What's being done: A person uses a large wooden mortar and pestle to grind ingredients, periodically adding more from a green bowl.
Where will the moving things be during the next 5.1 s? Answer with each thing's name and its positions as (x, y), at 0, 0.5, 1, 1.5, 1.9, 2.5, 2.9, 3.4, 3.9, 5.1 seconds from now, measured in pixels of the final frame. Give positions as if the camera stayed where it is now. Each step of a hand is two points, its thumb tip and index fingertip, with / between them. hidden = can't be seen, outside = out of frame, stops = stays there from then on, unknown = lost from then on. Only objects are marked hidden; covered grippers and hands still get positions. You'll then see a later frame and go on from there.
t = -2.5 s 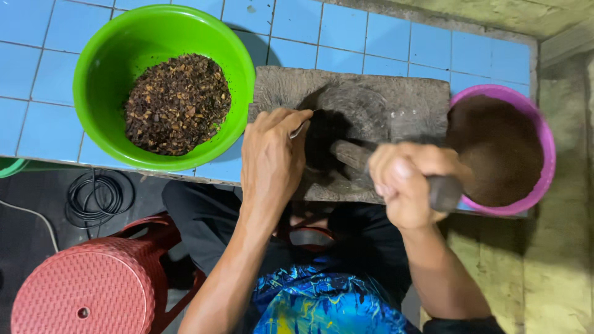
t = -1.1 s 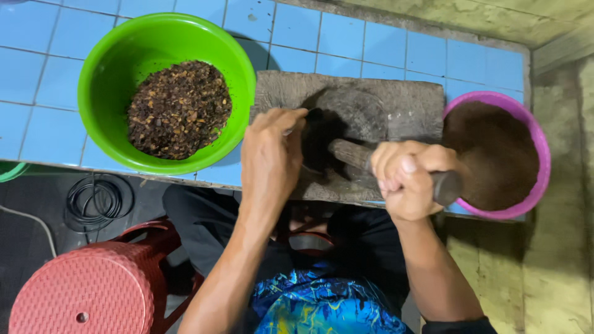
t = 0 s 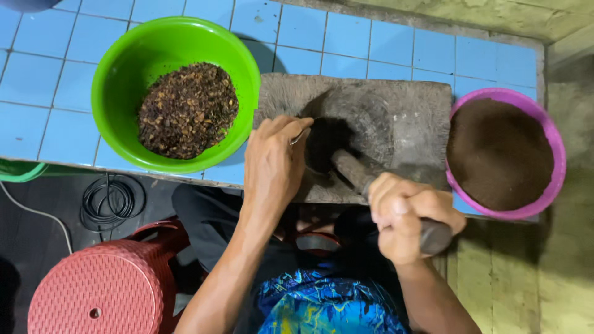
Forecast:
wooden pestle: (377, 192) (409, 146) (416, 146) (390, 161) (380, 142) (455, 195) (440, 190) (405, 169) (376, 129) (393, 153)
metal spoon: (297, 138) (297, 132) (297, 134) (296, 134) (300, 135) (313, 164) (330, 126) (308, 138) (293, 131) (296, 132)
left hand: (305, 131)/(315, 126) (303, 126)/(311, 116) (304, 128)/(311, 117) (304, 129)/(311, 119) (307, 129)/(316, 122) (310, 164)/(327, 159) (328, 122)/(341, 118) (307, 140)/(320, 127) (300, 127)/(311, 115) (302, 131)/(312, 122)
right hand: (392, 199)/(394, 225) (435, 145)/(435, 162) (471, 133)/(472, 162) (424, 140)/(418, 177) (399, 112)/(403, 145) (569, 238)/(530, 246) (518, 228)/(497, 236) (475, 170)/(448, 186) (388, 89)/(405, 119) (443, 126)/(446, 148)

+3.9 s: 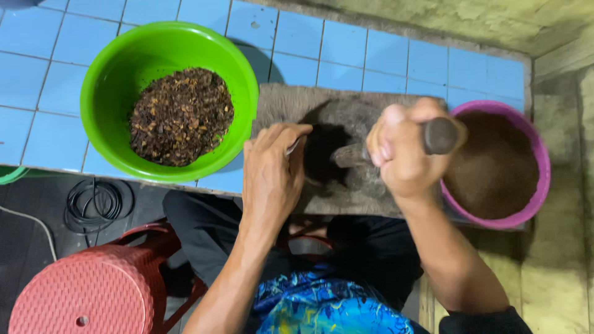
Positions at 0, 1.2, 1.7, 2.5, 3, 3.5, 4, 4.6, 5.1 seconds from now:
wooden pestle: (379, 150) (394, 173) (384, 157) (396, 170) (429, 235) (422, 204) (418, 200) (381, 160) (448, 188)
metal spoon: (294, 147) (296, 147) (297, 149) (298, 148) (339, 154) (320, 170) (326, 149) (300, 146) (302, 150)
left hand: (301, 143)/(313, 131) (302, 146)/(313, 137) (303, 149)/(314, 139) (308, 145)/(318, 140) (323, 158)/(341, 153) (311, 175)/(328, 161) (323, 149)/(338, 146) (306, 141)/(314, 137) (307, 146)/(314, 140)
right hand: (392, 113)/(408, 142) (444, 150)/(446, 171) (394, 122)/(402, 145) (424, 178)/(447, 185) (484, 271)/(479, 280) (452, 203)/(443, 229) (447, 206)/(438, 225) (389, 124)/(395, 156) (514, 185)/(515, 215)

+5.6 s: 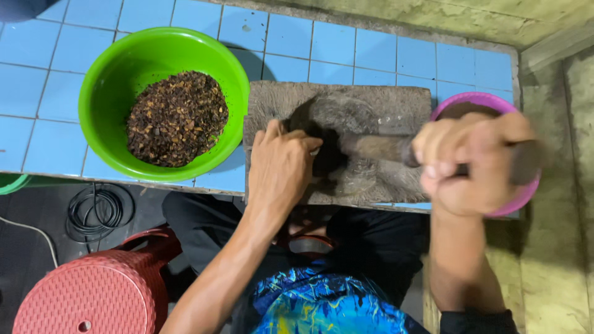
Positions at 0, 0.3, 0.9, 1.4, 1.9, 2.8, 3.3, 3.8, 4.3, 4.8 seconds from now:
wooden pestle: (415, 151) (383, 149) (395, 145) (392, 167) (372, 149) (365, 150) (392, 154) (394, 163) (363, 151) (409, 190)
metal spoon: (312, 151) (290, 150) (292, 133) (297, 145) (295, 142) (287, 139) (285, 141) (287, 144) (289, 143) (325, 131)
left hand: (309, 149)/(321, 142) (301, 138)/(305, 132) (300, 131)/(305, 125) (303, 139)/(309, 131) (299, 142)/(310, 130) (292, 141)/(302, 125) (292, 135)/(300, 122) (292, 140)/(303, 127) (296, 139)/(305, 128) (319, 134)/(317, 143)
right hand: (427, 167)/(466, 157) (409, 126)/(408, 149) (412, 136)/(428, 136) (452, 152)/(435, 167) (381, 114)/(375, 141) (366, 120)/(371, 151) (434, 142)/(421, 162) (441, 148)/(423, 175) (364, 123)/(372, 153) (409, 178)/(422, 201)

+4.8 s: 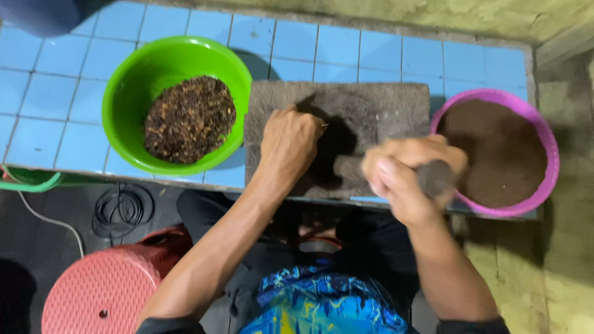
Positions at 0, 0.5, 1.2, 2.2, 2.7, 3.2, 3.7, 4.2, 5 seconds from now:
wooden pestle: (382, 172) (413, 159) (387, 158) (367, 142) (341, 119) (389, 126) (356, 140) (339, 125) (377, 162)
metal spoon: (321, 127) (313, 136) (312, 126) (289, 120) (287, 115) (288, 118) (285, 111) (286, 115) (316, 115)
left hand: (315, 130)/(314, 138) (314, 135)/(320, 129) (302, 124)/(319, 116) (295, 117)/(304, 114) (290, 114)/(301, 107) (289, 116)/(294, 108) (286, 115)/(294, 114) (282, 112)/(293, 111) (310, 116)/(321, 109)
right hand: (379, 159)/(397, 184) (458, 146)/(459, 169) (437, 150)/(431, 173) (415, 117)/(401, 145) (347, 85)/(359, 116) (403, 154)/(444, 123) (380, 116)/(382, 143) (343, 100)/(357, 128) (399, 161)/(403, 186)

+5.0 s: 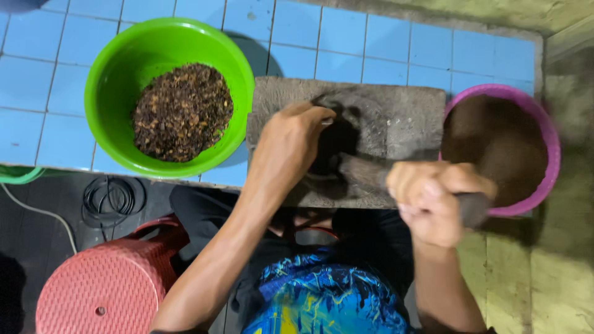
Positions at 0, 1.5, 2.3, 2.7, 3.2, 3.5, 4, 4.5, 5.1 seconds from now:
wooden pestle: (399, 184) (421, 146) (413, 156) (367, 157) (409, 152) (359, 154) (399, 160) (413, 183) (399, 185)
metal spoon: (327, 122) (297, 133) (294, 127) (293, 126) (293, 128) (293, 127) (294, 128) (314, 132) (316, 129)
left hand: (320, 122)/(332, 115) (297, 133)/(306, 126) (295, 129)/(304, 123) (295, 129)/(304, 123) (293, 130)/(302, 123) (294, 129)/(303, 122) (293, 130)/(302, 123) (314, 132)/(320, 127) (321, 130)/(327, 130)
right hand: (425, 186)/(425, 210) (553, 109)/(510, 134) (525, 139)/(500, 166) (380, 140)/(389, 157) (468, 162)/(482, 179) (369, 134)/(373, 161) (447, 190)/(447, 192) (474, 189)/(462, 213) (414, 203)/(414, 217)

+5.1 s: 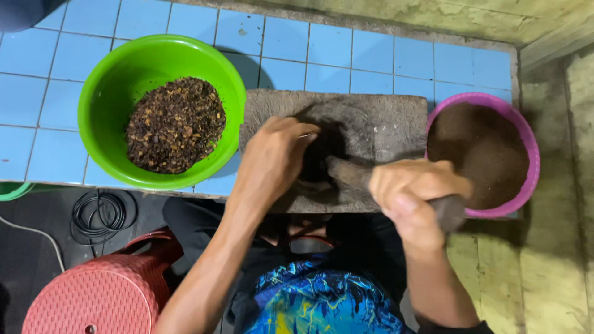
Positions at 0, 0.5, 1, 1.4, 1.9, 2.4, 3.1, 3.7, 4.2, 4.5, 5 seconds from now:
wooden pestle: (382, 186) (357, 150) (401, 168) (348, 173) (348, 157) (400, 193) (429, 184) stops
metal spoon: (305, 135) (279, 135) (283, 137) (280, 138) (279, 138) (306, 142) (295, 147) (305, 165) (298, 184) (306, 172) (306, 170)
left hand: (309, 136)/(316, 137) (285, 138)/(292, 126) (286, 137)/(292, 129) (284, 141)/(290, 133) (284, 140)/(290, 132) (298, 142)/(311, 140) (295, 147)/(304, 140) (288, 166)/(316, 158) (301, 190)/(310, 178) (308, 182)/(317, 169) (305, 177)/(316, 168)
right hand: (396, 202)/(398, 216) (363, 126)/(374, 156) (500, 167)/(478, 195) (358, 163)/(365, 188) (351, 138)/(366, 162) (434, 201)/(443, 218) (555, 183)/(519, 204) (528, 183)/(509, 205) (527, 185)/(508, 208) stops

